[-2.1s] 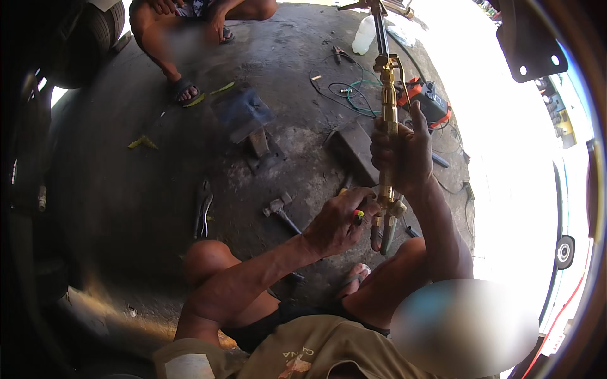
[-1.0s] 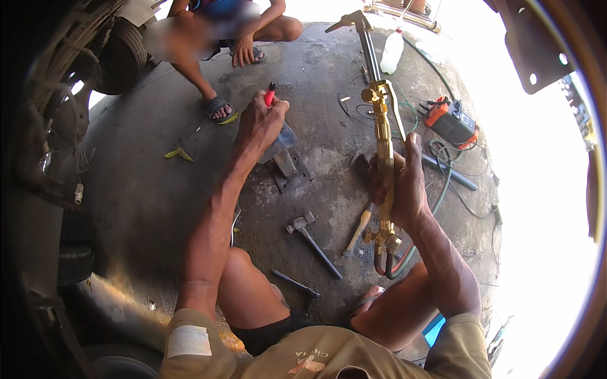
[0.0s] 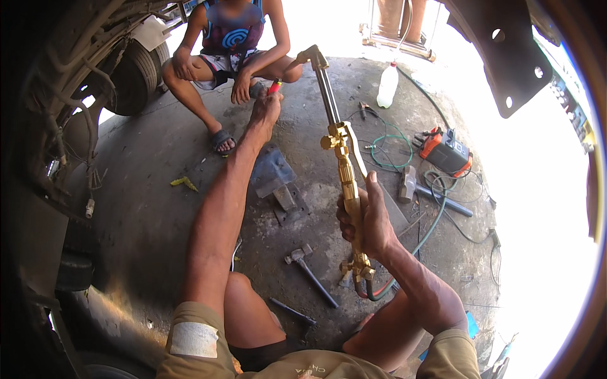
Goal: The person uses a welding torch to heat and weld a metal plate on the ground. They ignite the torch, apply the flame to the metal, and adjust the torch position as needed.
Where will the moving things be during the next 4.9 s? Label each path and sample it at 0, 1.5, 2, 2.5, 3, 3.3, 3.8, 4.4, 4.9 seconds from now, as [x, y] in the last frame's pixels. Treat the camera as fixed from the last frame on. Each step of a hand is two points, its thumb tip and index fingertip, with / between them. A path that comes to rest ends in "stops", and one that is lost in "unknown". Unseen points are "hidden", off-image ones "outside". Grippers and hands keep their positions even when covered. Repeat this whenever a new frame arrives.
brass cutting torch: [344, 163] [367, 161] [347, 163] [295, 183] [286, 200] [296, 195] [340, 191] [350, 207] [346, 207]
red lighter: [274, 88] [346, 237] [304, 170] [262, 167] [247, 180] [259, 177] [306, 179] [320, 199] [316, 198]
left hand: [277, 92]/[274, 95] [362, 231]/[360, 246] [317, 163]/[311, 176] [275, 156]/[273, 169] [257, 181]/[256, 186] [269, 173]/[270, 183] [312, 170]/[327, 189] [327, 191]/[334, 210] [323, 193]/[334, 208]
right hand: [375, 171]/[343, 207] [389, 159]/[360, 184] [359, 159]/[341, 192] [312, 175]/[306, 212] [296, 186]/[301, 224] [310, 186]/[313, 225] [350, 190]/[357, 221] [363, 202]/[369, 238] [358, 202]/[364, 240]

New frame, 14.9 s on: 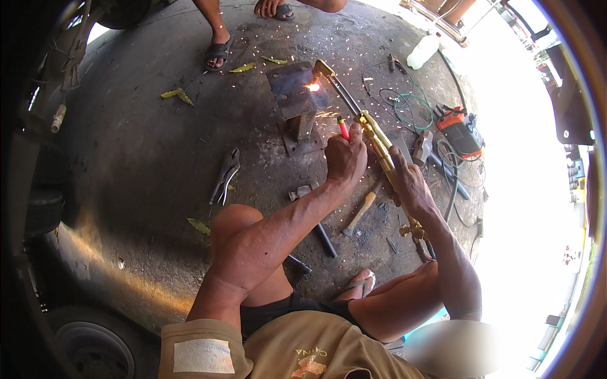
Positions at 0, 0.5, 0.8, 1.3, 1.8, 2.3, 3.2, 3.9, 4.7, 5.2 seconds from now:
brass cutting torch: [378, 147] [379, 147] [379, 146] [381, 148] [382, 148] [385, 148] [411, 126] [433, 139] [422, 143] [416, 146]
red lighter: [343, 130] [344, 130] [345, 130] [346, 131] [347, 132] [349, 132] [371, 160] [404, 202] [400, 144] [399, 123]
left hand: [354, 125]/[360, 148] [354, 125]/[361, 149] [355, 125]/[362, 150] [354, 127]/[361, 149] [355, 127]/[362, 150] [360, 126]/[366, 148] [388, 158]/[383, 171] [420, 206]/[407, 226] [416, 146]/[398, 147] [412, 120]/[392, 129]
right hand: [396, 147]/[390, 188] [397, 146]/[392, 188] [398, 147]/[393, 189] [398, 148]/[394, 190] [399, 148]/[395, 191] [404, 150]/[395, 190] [436, 138]/[406, 166] [454, 136]/[425, 157] [440, 138]/[418, 164] [433, 150]/[410, 174]

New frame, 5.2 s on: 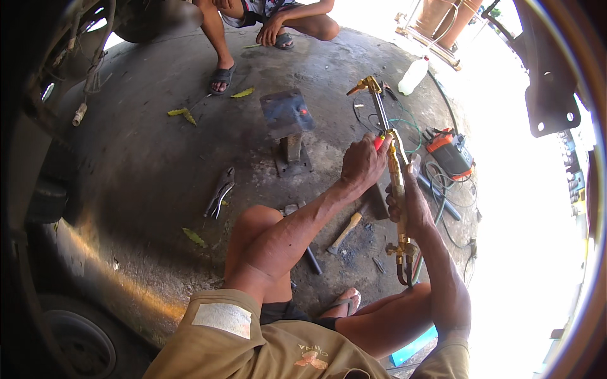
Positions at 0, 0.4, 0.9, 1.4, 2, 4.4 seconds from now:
brass cutting torch: [395, 163] [423, 170] [458, 137] [464, 168] [424, 230] [399, 257]
red lighter: [378, 142] [375, 149] [364, 147] [354, 148] [346, 184] [336, 201]
left hand: [390, 138]/[372, 148] [383, 145]/[373, 144] [381, 141]/[364, 145] [372, 144]/[355, 144] [354, 183]/[345, 171] [350, 198]/[343, 185]
right hand: [410, 165]/[389, 190] [403, 165]/[385, 193] [416, 139]/[415, 151] [424, 169]/[426, 180] [386, 244]/[392, 242] [356, 268]/[365, 257]

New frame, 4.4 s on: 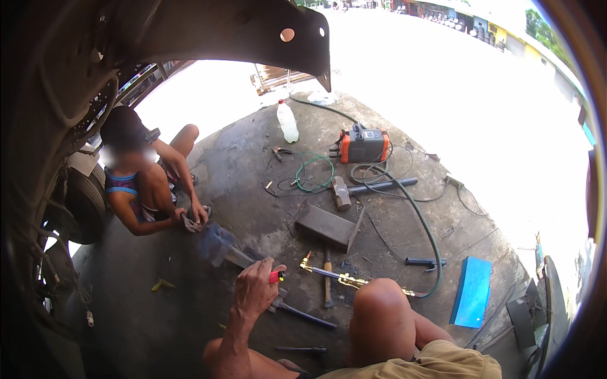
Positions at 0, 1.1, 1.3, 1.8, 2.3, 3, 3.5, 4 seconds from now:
red lighter: [275, 277] hidden hidden [280, 260] [267, 265] [267, 266] stops
left hand: [282, 268]/[271, 263] [299, 260]/[293, 249] [299, 266]/[293, 251] [280, 256]/[274, 252] [271, 258]/[267, 255] stops
right hand: [370, 295]/[369, 281] [271, 292]/[256, 277] [249, 308]/[236, 295] [247, 315]/[229, 306] [247, 328]/[228, 315] [249, 329]/[232, 316] outside outside

